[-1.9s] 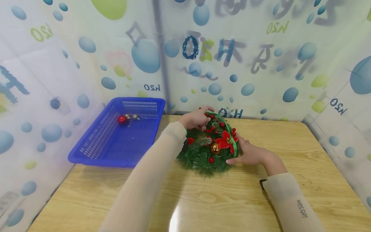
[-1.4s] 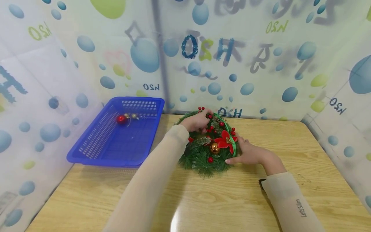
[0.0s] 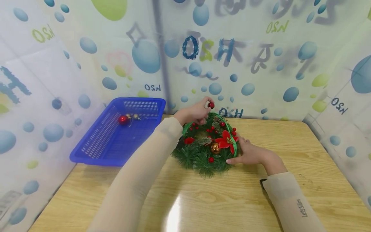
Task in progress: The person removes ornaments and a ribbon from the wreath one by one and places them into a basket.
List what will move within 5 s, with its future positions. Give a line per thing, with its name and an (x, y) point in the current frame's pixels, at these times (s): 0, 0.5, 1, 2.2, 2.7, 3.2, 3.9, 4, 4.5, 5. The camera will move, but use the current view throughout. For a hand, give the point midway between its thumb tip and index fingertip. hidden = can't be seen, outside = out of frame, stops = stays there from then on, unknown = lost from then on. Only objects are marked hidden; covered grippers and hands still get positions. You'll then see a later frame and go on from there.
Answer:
small dark red ball ornament: (211, 105) (195, 95) (171, 92) (138, 105) (138, 117) (139, 123) (143, 126) stops
left hand: (210, 105) (193, 95) (170, 93) (135, 106) (136, 119) (137, 125) (135, 119) (135, 118) (152, 102) (187, 99)

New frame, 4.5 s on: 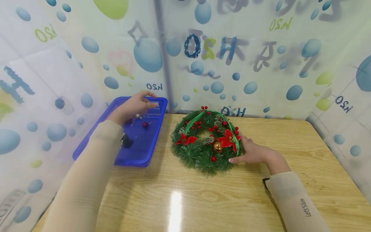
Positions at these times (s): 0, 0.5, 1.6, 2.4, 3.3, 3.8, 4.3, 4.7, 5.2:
small dark red ball ornament: (224, 123) (224, 123) hidden (225, 123) (223, 119) (220, 112) (213, 111) (207, 108) (174, 101)
left hand: (154, 101) (189, 98) (221, 118) (224, 124) (220, 119) (219, 112) (211, 111) (205, 108) (173, 102)

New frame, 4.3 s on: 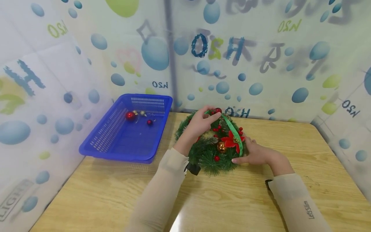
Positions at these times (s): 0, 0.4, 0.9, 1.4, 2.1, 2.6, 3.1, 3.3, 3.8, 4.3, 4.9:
small dark red ball ornament: (218, 111) (212, 108) (181, 100) (134, 109) (127, 120) (134, 125) (137, 131) (139, 138) stops
left hand: (216, 110) (211, 108) (179, 100) (133, 109) (125, 120) (131, 126) (132, 127) (132, 126) (132, 121) (155, 115) (210, 131)

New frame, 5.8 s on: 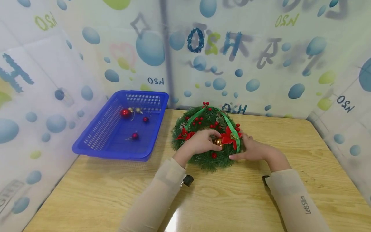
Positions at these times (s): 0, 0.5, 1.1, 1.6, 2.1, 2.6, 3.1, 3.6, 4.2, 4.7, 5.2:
shiny gold ball ornament: (217, 142) (218, 143) (218, 142) (218, 140) (217, 137) (217, 132) (214, 125) (199, 111) (170, 102) (130, 99) (118, 113)
left hand: (219, 143) (220, 145) (219, 144) (218, 142) (217, 138) (217, 132) (213, 125) (198, 111) (169, 102) (130, 101) (117, 114)

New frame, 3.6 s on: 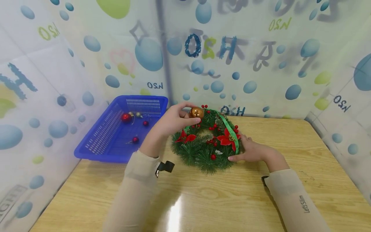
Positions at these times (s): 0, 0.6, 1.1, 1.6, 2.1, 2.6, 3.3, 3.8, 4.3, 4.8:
shiny gold ball ornament: (197, 113) (168, 105) (130, 103) (118, 117) (118, 129) (119, 135) (120, 141) stops
left hand: (196, 113) (167, 105) (130, 105) (118, 118) (118, 131) (119, 137) (120, 143) (118, 144) (118, 124) (146, 112)

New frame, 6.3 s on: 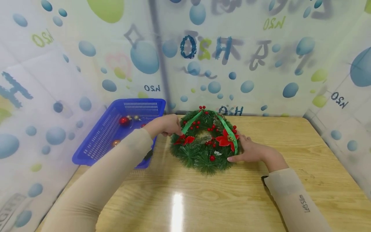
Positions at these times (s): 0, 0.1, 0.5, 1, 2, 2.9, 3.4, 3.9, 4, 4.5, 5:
green ribbon: (219, 116) (219, 116) (219, 116) (217, 115) (206, 112) (184, 108) (176, 116) (179, 127) (179, 129) (189, 134) (189, 134)
left hand: (179, 135) (178, 134) (178, 118) (175, 98) (160, 75) (119, 72) (103, 86) unknown

